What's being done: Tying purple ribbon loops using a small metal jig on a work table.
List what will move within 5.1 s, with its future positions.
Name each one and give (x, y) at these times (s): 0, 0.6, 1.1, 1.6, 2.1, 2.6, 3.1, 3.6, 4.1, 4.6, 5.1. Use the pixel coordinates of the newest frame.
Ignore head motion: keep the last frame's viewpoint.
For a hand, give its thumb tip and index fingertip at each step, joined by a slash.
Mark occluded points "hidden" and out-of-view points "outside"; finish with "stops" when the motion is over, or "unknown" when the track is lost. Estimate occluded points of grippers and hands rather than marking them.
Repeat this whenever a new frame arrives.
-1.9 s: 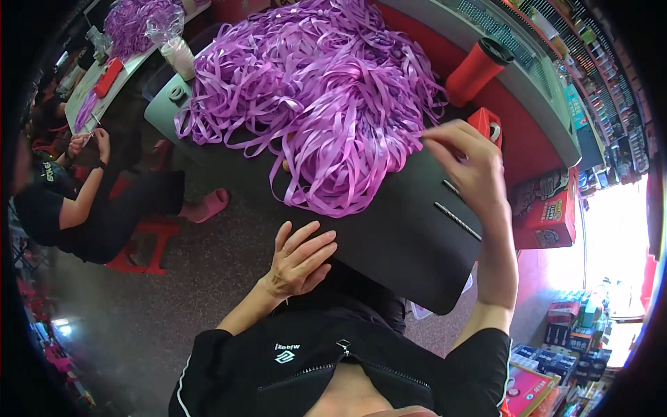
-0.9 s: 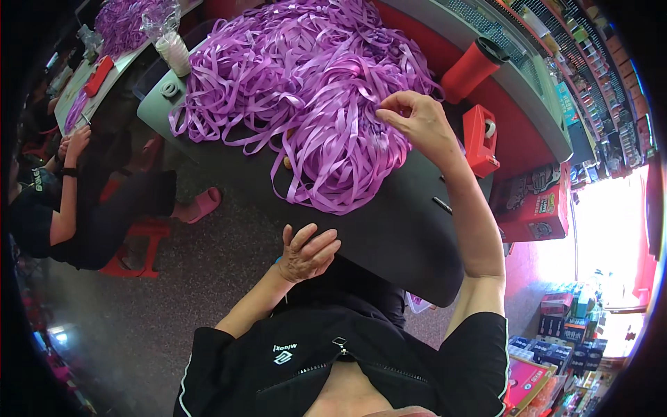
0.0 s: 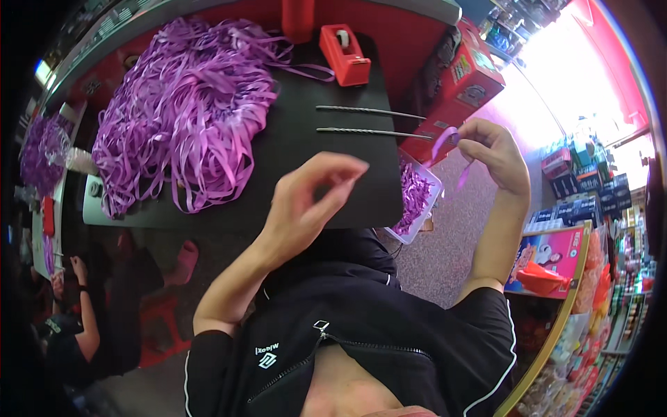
purple ribbon strip: (446, 140) (463, 126) (408, 118) (399, 128) (391, 129) (391, 141) (384, 153) (384, 153) (390, 167) (408, 189) (405, 193)
left hand: (346, 185)/(359, 167) (456, 124)/(461, 120) (395, 102)/(396, 106) (405, 117)/(405, 113) (400, 115)/(398, 112) stops
right hand: (460, 143)/(456, 138) (483, 144)/(482, 139) (417, 134)/(414, 128) (402, 136)/(399, 129) (399, 125)/(397, 116) (385, 160)/(385, 155) (375, 191)/(376, 189) (376, 199)/(375, 194) (383, 228)/(384, 224) (409, 272)/(414, 267) (405, 280)/(406, 276)

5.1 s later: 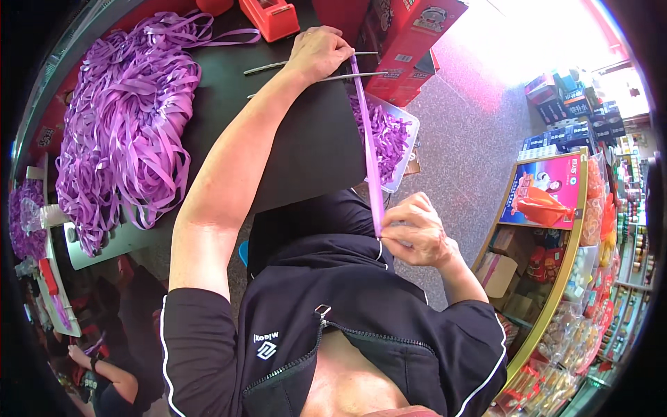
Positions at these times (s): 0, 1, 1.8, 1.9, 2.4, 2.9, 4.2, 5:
purple ribbon strip: (369, 141) (361, 22) (370, 25) (357, 26) (348, 43) (351, 79) (365, 91) (350, 56)
left hand: (350, 51)/(345, 50) (348, 54)/(344, 58) (347, 54)/(342, 61) (346, 55)/(341, 60) (340, 61)/(342, 64) (339, 62)/(338, 60) (343, 58)/(348, 55) (341, 61)/(343, 55)
right hand: (387, 242)/(387, 238) outside outside outside outside (341, 81)/(329, 86) (403, 148)/(389, 148) (364, 15)/(339, 30)

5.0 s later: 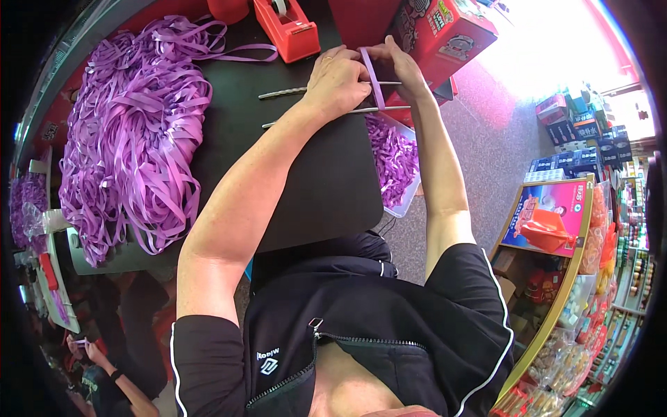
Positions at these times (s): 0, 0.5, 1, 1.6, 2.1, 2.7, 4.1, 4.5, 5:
purple ribbon strip: (373, 81) (382, 96) (378, 96) (381, 102) (379, 99) (382, 99) (374, 109) (377, 106) (380, 103)
piece of clear tape: hidden hidden hidden hidden hidden (293, 10) (308, 18) (318, 23) (316, 25)
left hand: (364, 87)/(366, 80) (365, 85)/(369, 76) (362, 78)/(369, 69) (387, 79)/(391, 87) (355, 71)/(369, 79) (363, 71)/(382, 78) (360, 68)/(396, 69) (358, 70)/(390, 70) (354, 70)/(388, 67)
right hand: (391, 37)/(363, 50) (391, 96)/(374, 103) (407, 105)/(382, 118) (406, 97)/(385, 116) (421, 71)/(401, 65) (295, 6)/(303, 17) (321, 26)/(325, 35) stops

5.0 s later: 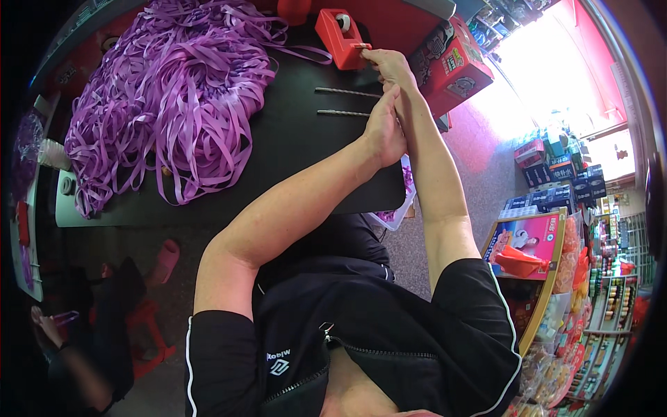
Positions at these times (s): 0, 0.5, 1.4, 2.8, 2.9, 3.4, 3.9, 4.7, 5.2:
piece of clear tape: (361, 47) (372, 64) (415, 107) (403, 110) (402, 109) (400, 110) (399, 112) (405, 112) (393, 118)
left hand: (394, 86)/(416, 90) (393, 88)/(408, 99) (411, 103)/(408, 104) (398, 99)/(402, 98) stops
right hand: (362, 50)/(362, 59) (380, 63)/(376, 69) (424, 101)/(412, 109) (410, 112)/(407, 115) (410, 114)/(408, 117) (405, 111)/(411, 115) (401, 111)/(410, 114) (415, 112)/(409, 114) (392, 112)/(380, 105)

